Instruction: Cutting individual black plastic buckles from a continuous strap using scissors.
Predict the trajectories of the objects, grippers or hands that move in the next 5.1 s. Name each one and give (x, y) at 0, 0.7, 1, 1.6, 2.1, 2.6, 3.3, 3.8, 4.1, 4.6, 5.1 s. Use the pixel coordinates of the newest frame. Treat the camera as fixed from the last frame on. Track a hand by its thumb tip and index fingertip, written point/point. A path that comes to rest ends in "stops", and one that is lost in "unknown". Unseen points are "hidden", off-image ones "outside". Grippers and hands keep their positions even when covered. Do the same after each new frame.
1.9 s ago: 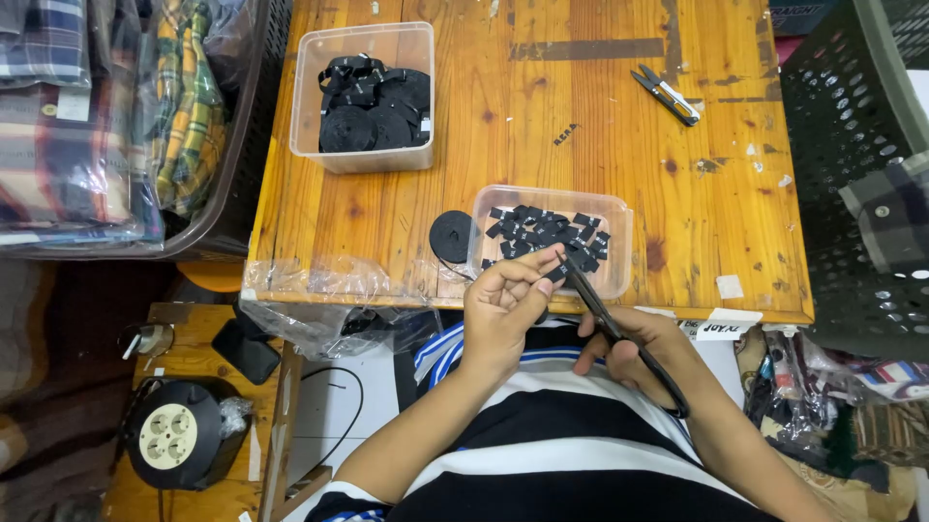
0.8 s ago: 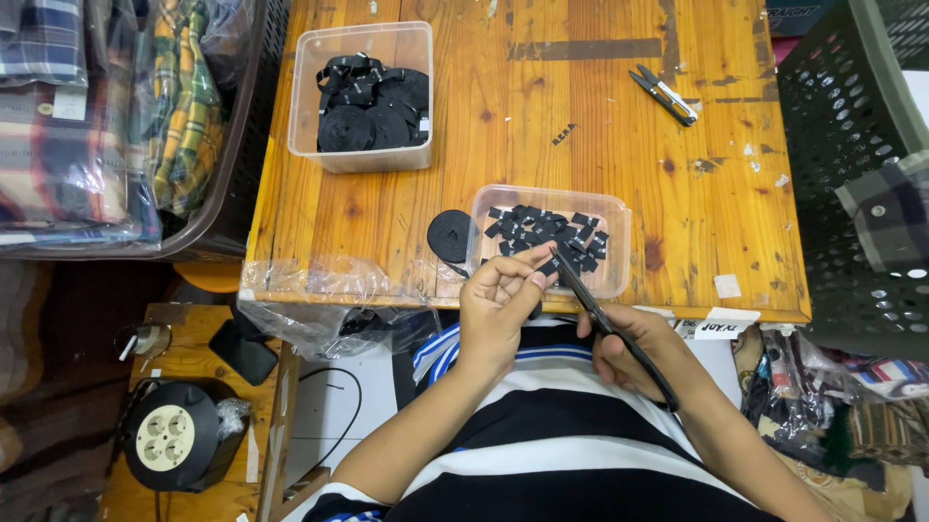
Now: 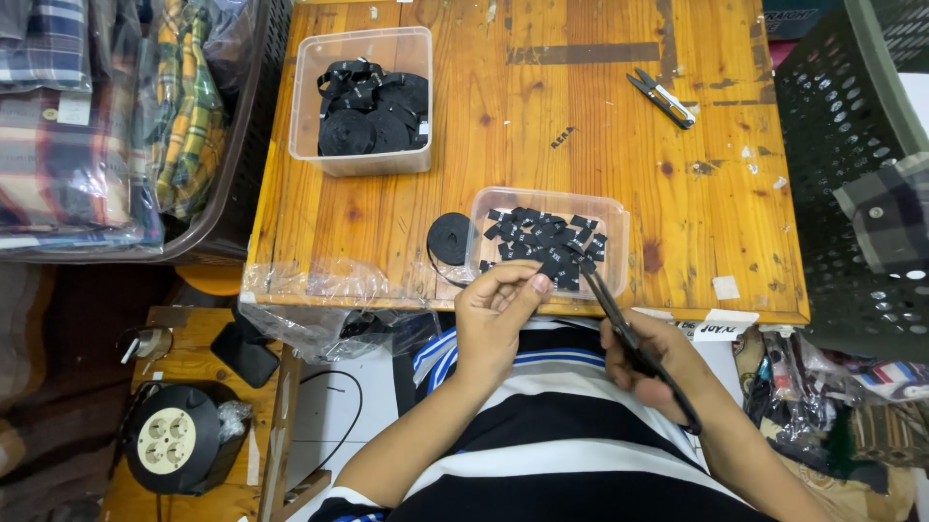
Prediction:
large black-handled scissors: (621, 328) (676, 289) (689, 292) (709, 194) (655, 97) (711, 81) (772, 55) (738, 68) (719, 193) (711, 240) (664, 245)
roll of black strap: (451, 238) (449, 239) (446, 242) (446, 243) (458, 242) (405, 238) (327, 246) (329, 241) (319, 247) stops
left hand: (542, 281)/(538, 279) (604, 330)/(596, 322) (603, 331)/(599, 326) (575, 297)/(547, 296) (461, 270)/(465, 219) (427, 239)/(390, 213) (313, 229)/(263, 229) (311, 227)/(302, 207) (531, 297)/(527, 255) (586, 307)/(588, 311) (539, 303)/(543, 302)
right hand: (657, 402)/(600, 348) (606, 327)/(640, 289) (624, 335)/(655, 288) (638, 244)/(676, 210) (622, 157)/(629, 124) (660, 137)/(684, 103) (709, 95)/(741, 71) (685, 111)/(710, 85) (690, 261)/(695, 208) (639, 242)/(682, 223) (631, 266)/(651, 231)

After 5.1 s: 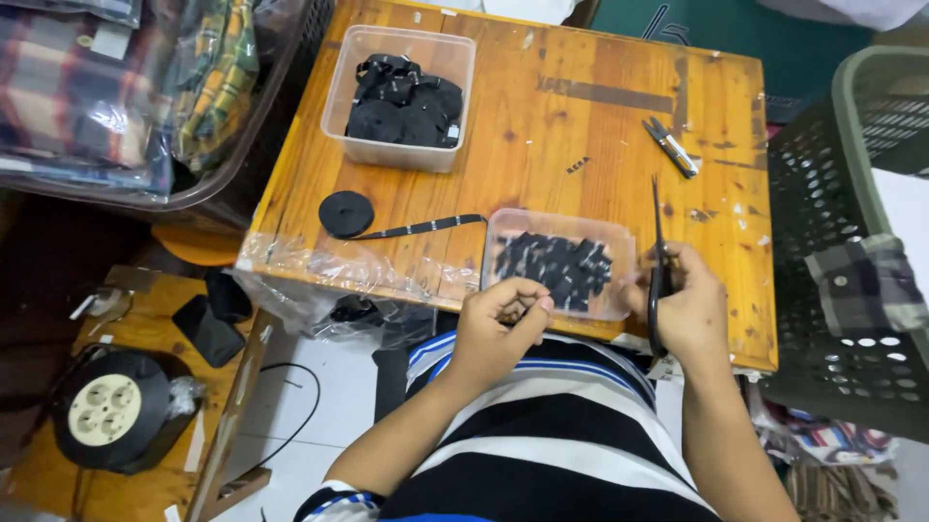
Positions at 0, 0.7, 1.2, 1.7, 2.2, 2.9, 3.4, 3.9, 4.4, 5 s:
large black-handled scissors: (660, 273) (643, 389) (632, 366) (614, 362) (607, 356) (604, 351) (606, 354) (604, 354) (660, 333) (634, 316)
left hand: (546, 304)/(550, 304) (548, 301)/(553, 296) (544, 295)/(549, 291) (552, 303)/(559, 307) (551, 301)/(556, 297) (548, 299)/(554, 295) (552, 299)/(557, 295) (554, 297)/(559, 296) (576, 320)/(579, 314) (587, 334)/(590, 324)
right hand: (628, 288)/(650, 258) (659, 426)/(618, 347) (636, 423)/(613, 365) (629, 390)/(592, 352) (621, 379)/(589, 344) (614, 377)/(588, 342) (616, 377)/(591, 340) (612, 377)/(587, 342) (689, 379)/(628, 316) (591, 340)/(622, 307)

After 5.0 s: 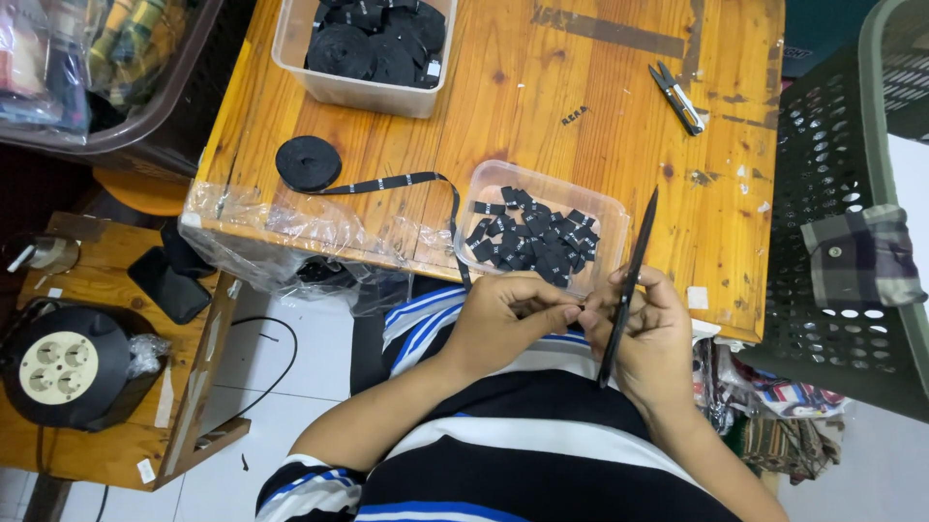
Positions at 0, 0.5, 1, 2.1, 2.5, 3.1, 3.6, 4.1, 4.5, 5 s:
large black-handled scissors: (627, 290) (647, 297) (605, 343) (595, 332) (595, 331) (619, 311) (658, 278) (660, 258) (668, 246) (623, 336)
left hand: (576, 310)/(580, 299) (556, 290)/(561, 276) (540, 268)/(550, 263) (554, 275)/(556, 259) (554, 272)/(553, 257) (536, 257)/(539, 240) (546, 276)/(554, 250) (578, 306)/(579, 280) (569, 308)/(573, 295) (533, 264)/(542, 263)
right hand: (579, 314)/(614, 280) (636, 334)/(624, 283) (610, 379)/(576, 337) (597, 362)/(575, 327) (595, 358)/(575, 324) (639, 333)/(595, 316) (609, 322)/(631, 281) (595, 305)/(631, 260) (615, 292)/(641, 248) (625, 381)/(594, 340)

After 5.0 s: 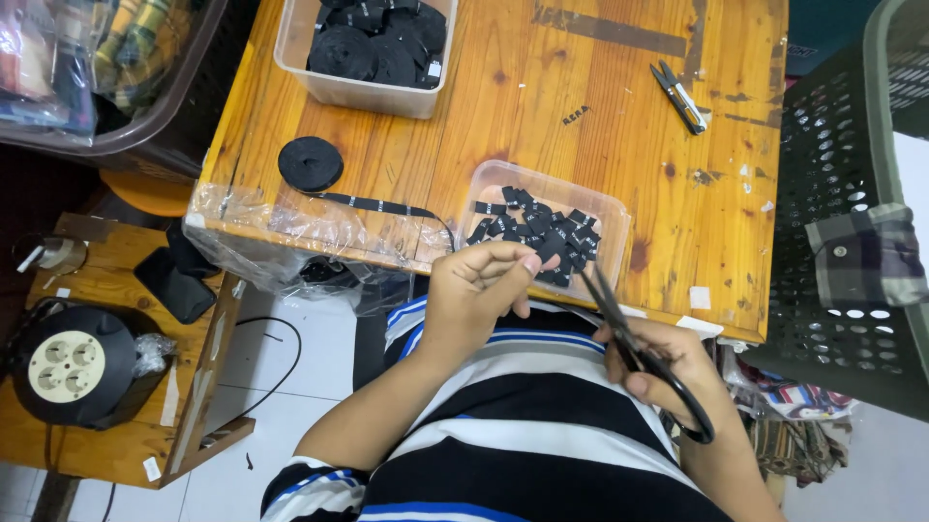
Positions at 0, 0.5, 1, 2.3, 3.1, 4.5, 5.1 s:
large black-handled scissors: (624, 336) (609, 331) (600, 325) (652, 257) (643, 331) (601, 319) (606, 317)
left hand: (534, 264)/(543, 263) (550, 274)/(555, 266) (545, 275)/(550, 263) (574, 297)/(578, 284) (548, 273)/(551, 265) (555, 284)/(561, 269) (555, 277)/(559, 266)
right hand: (626, 381)/(596, 340) (603, 357)/(586, 336) (597, 353)/(582, 335) (589, 304)/(624, 264) (628, 386)/(610, 329) (597, 346)/(581, 328) (595, 338)/(586, 324)

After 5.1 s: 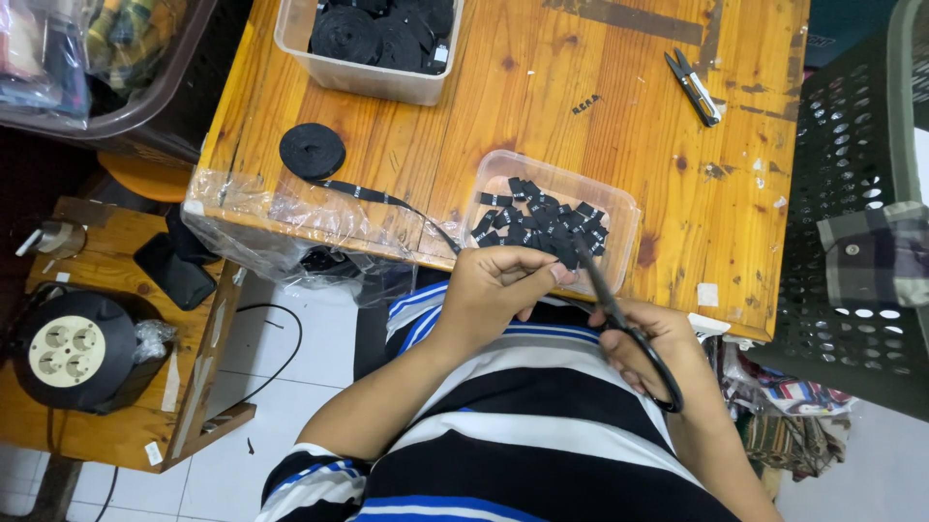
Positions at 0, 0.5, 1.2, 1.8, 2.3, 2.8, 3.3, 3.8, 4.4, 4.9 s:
large black-handled scissors: (613, 313) (659, 258) (728, 243) (654, 316) (606, 315) (602, 307) (596, 299) (594, 298) (593, 298) (631, 295)
roll of black strap: (311, 151) (312, 149) (328, 154) (327, 153) (331, 153) stops
left hand: (562, 273)/(566, 261) (583, 296)/(596, 285) (578, 292)/(582, 293) (552, 253)/(548, 237) (561, 257)/(559, 241) (566, 255)/(563, 242) (567, 252)/(564, 239) (568, 256)/(565, 240) (568, 253)/(565, 240) (546, 239)/(547, 227)
right hand: (601, 335)/(592, 320) (588, 300)/(627, 261) (654, 283)/(691, 249) (641, 374)/(619, 302) (603, 354)/(575, 301) (596, 334)/(569, 294) (589, 323)/(567, 298) (579, 319)/(565, 304) (573, 317)/(564, 307) (634, 335)/(602, 296)

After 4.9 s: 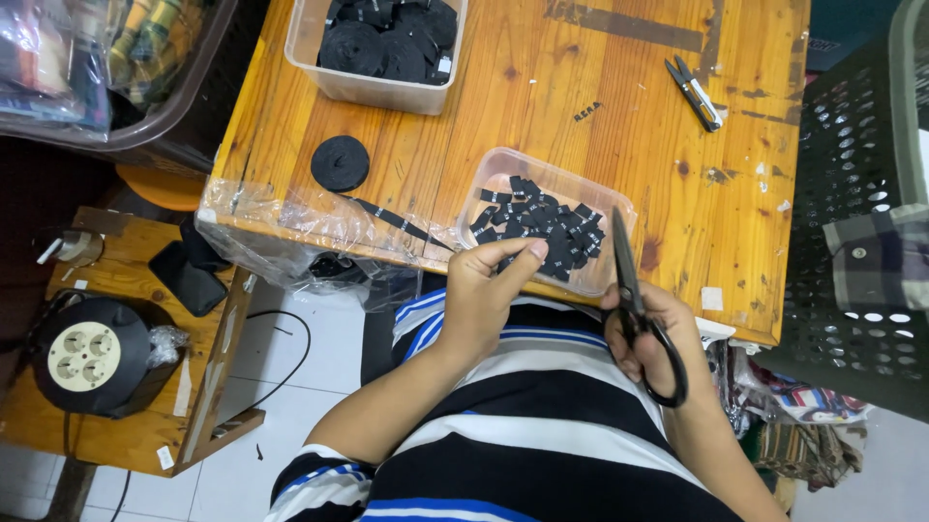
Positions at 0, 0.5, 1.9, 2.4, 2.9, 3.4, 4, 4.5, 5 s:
large black-handled scissors: (631, 300) (654, 278) (582, 311) (582, 307) (581, 303) (644, 287) (675, 233) (674, 255) (596, 303)
left hand: (546, 245)/(547, 233) (565, 266)/(570, 252) (554, 262)/(552, 249) (559, 264)/(557, 250) (555, 261)/(555, 248) (569, 276)/(568, 267) (571, 278)/(572, 268) (548, 257)/(547, 244) (533, 229)/(532, 219)
right hand: (634, 340)/(604, 302) (614, 293)/(621, 268) (568, 348)/(551, 304) (570, 331)/(554, 312) (560, 323)/(555, 309) (620, 331)/(610, 273) (607, 264)/(645, 229) (640, 296)/(643, 247) (606, 343)/(573, 309)

